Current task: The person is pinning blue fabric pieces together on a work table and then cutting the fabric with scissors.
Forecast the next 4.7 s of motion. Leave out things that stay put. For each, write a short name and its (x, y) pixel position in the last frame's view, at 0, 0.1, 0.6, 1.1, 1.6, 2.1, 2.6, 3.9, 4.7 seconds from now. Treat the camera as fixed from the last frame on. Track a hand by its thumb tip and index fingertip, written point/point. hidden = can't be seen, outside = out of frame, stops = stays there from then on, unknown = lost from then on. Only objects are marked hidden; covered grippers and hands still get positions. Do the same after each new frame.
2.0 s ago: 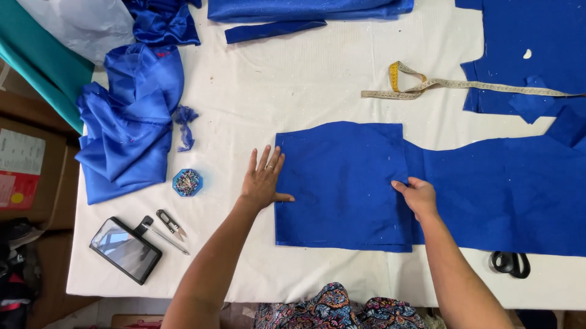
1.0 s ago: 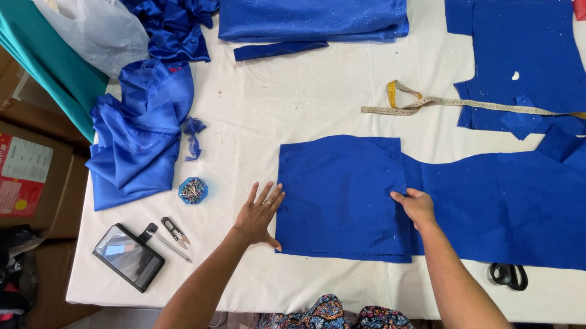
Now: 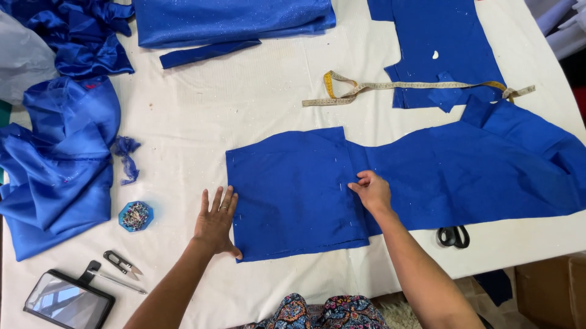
left hand: (243, 260)/(235, 198) (243, 261)/(236, 198) (239, 261)/(236, 197) (237, 261)/(236, 195) (238, 261)/(234, 203) (238, 278)/(240, 240) (257, 275)/(250, 254) (280, 197)/(252, 173) (349, 204)/(340, 174)
right hand: (351, 186)/(358, 177) (350, 187)/(357, 176) (261, 212)/(257, 186) (234, 184)/(226, 167) (232, 188)/(224, 161) (228, 208)/(221, 160) (227, 214)/(221, 161) (329, 215)/(346, 187) (403, 215)/(411, 204)

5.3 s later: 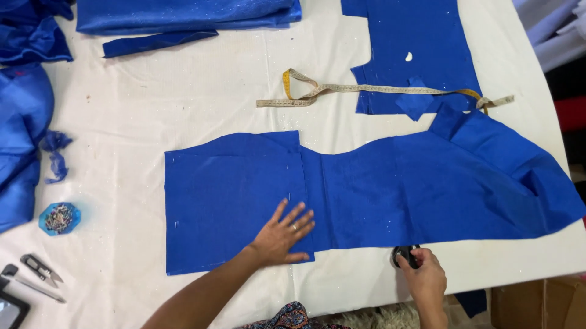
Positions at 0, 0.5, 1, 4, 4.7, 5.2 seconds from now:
black-handled scissors: (406, 255) (404, 271) (366, 295) (319, 289) (318, 276) (317, 269)
left hand: (311, 259)/(317, 222) (295, 259)/(303, 248) (298, 257)/(299, 250) (297, 241)/(298, 199) stops
right hand: (401, 256)/(411, 256) (404, 283)/(407, 284) (365, 322)/(363, 315) (312, 312)/(310, 311) (310, 293)/(309, 304) (308, 287)/(311, 303)

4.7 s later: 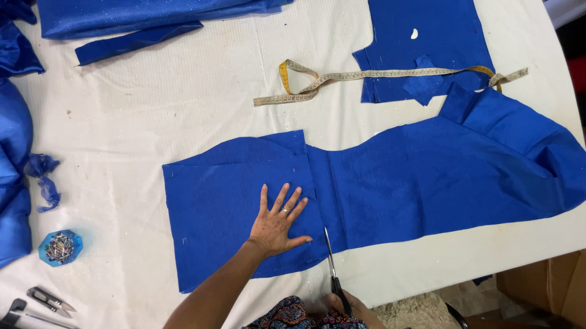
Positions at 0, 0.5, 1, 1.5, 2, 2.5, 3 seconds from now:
black-handled scissors: (333, 272) (332, 268) (332, 263) (332, 257) (331, 250) (329, 239) (328, 232)
right hand: (327, 292)/(326, 301) (325, 288)/(330, 303) (324, 282)/(325, 295) (324, 273)/(329, 290) (323, 262)/(330, 290) (321, 252)/(329, 279) (318, 245)/(329, 270)

